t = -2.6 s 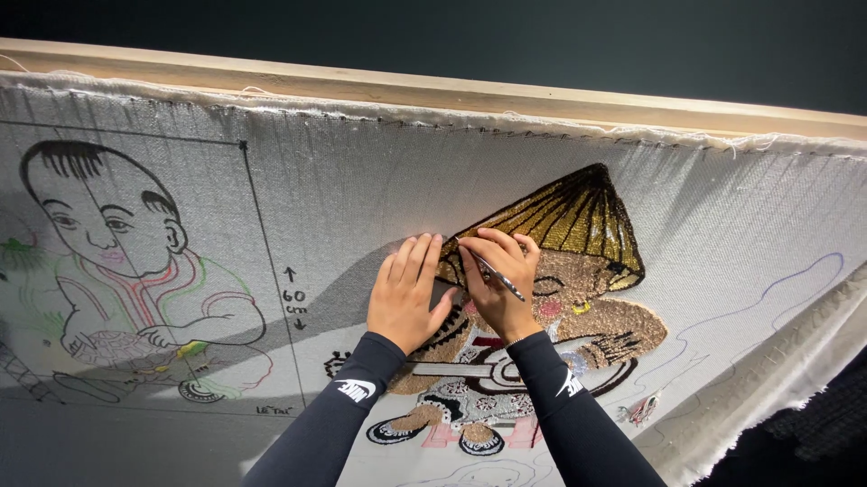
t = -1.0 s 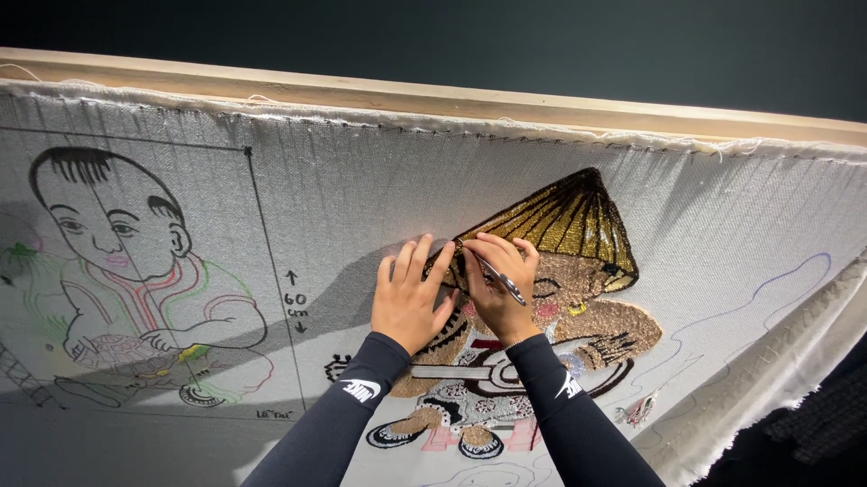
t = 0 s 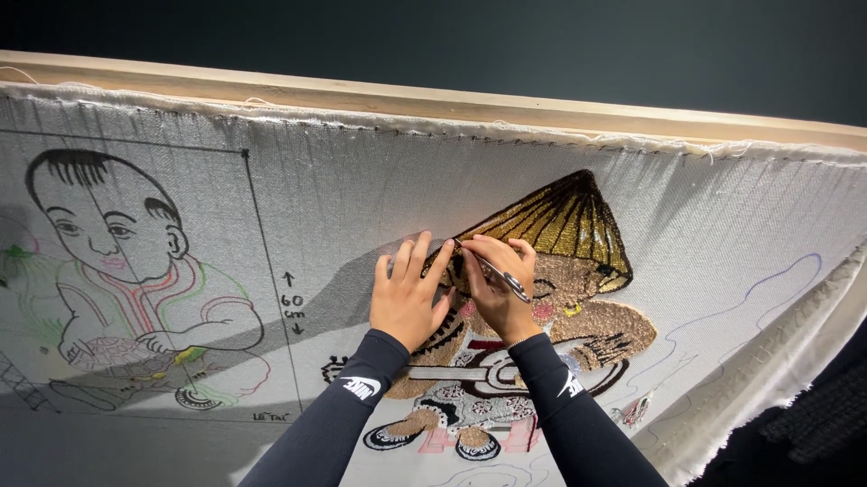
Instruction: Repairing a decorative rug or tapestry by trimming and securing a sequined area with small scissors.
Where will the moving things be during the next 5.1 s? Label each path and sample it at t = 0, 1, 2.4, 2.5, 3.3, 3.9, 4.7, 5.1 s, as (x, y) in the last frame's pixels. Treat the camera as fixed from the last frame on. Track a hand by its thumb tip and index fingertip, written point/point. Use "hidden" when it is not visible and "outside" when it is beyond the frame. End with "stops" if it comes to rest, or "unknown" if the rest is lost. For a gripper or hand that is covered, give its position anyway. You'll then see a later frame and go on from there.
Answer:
small silver scissors: (499, 273) (499, 274) (506, 272) (505, 271) (508, 277) (500, 278) (538, 306) (571, 320)
left hand: (449, 292)/(449, 240) (447, 293)/(452, 241) (448, 296)/(453, 242) (448, 296)/(454, 241) (449, 292)/(439, 241) (447, 291)/(433, 240) (431, 307)/(421, 256) (432, 319)/(420, 268)
right hand: (465, 254)/(466, 244) (466, 253)/(466, 244) (469, 251)/(469, 244) (467, 252)/(467, 244) (469, 255)/(470, 248) (464, 254)/(463, 245) (504, 290)/(503, 279) (542, 301)/(529, 293)

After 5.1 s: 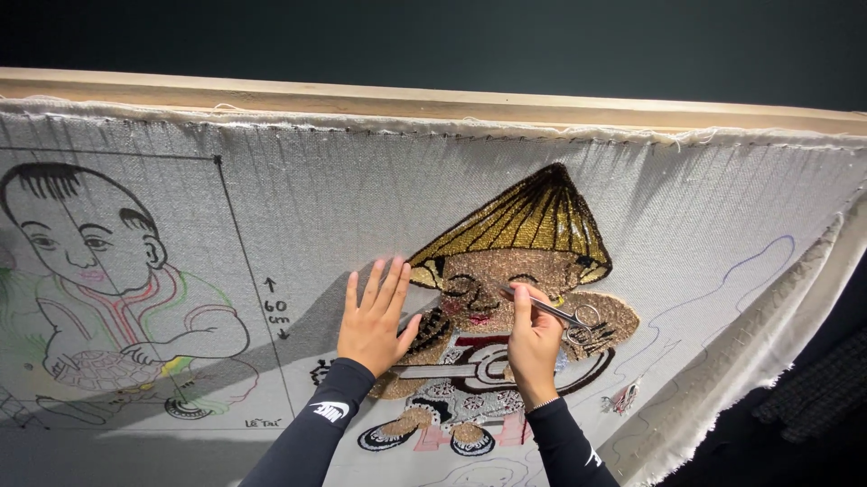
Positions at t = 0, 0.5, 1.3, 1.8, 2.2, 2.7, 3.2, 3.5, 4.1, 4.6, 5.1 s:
small silver scissors: (551, 310) (567, 326) (604, 337) (649, 342) (669, 327) (651, 308) (643, 304) (647, 307) (664, 316) (634, 309) (624, 304)
left hand: (418, 315)/(405, 265) (421, 325)/(410, 273) (450, 322)/(442, 270) (526, 317)/(537, 268) (572, 314)/(605, 270) (570, 315)/(606, 273) (574, 314)/(606, 272) (576, 314)/(604, 270) (557, 318)/(586, 276) (561, 317)/(579, 274) (564, 312)/(581, 269)
right hand: (523, 292)/(511, 286) (542, 310)/(532, 302) (578, 322)/(571, 315) (619, 320)/(613, 313) (640, 308)/(636, 301) (624, 291)/(622, 282) (613, 281)/(613, 274) (619, 285)/(618, 277) (634, 293)/(630, 286) (603, 286)/(599, 278) (591, 278)/(591, 269)

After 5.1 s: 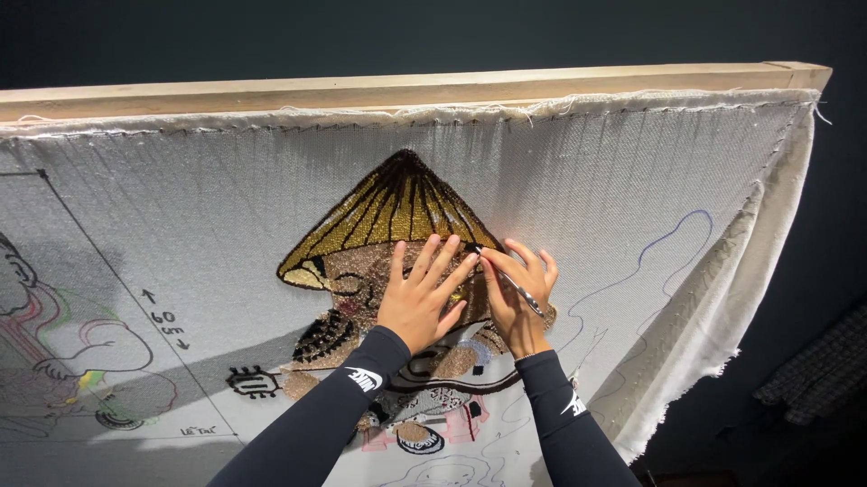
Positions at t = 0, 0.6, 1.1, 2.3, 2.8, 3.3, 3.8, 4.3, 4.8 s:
small silver scissors: (519, 289) (534, 296) (538, 313) (370, 431) (381, 422) (330, 444) (344, 460) (491, 437) (632, 352)
left hand: (464, 301)/(473, 254) (455, 305)/(470, 254) (392, 343)/(378, 292) (316, 452)/(332, 446) (323, 460)/(330, 447) (332, 445)/(346, 436) (341, 444)/(356, 434) (459, 476)/(462, 469) (433, 434)/(433, 426)
right hand: (483, 264)/(483, 254) (499, 272)/(497, 263) (526, 303)/(513, 318) (394, 418)/(386, 420) (367, 437)/(359, 433) outside outside/(358, 471) (502, 434)/(487, 424) (606, 341)/(613, 338)

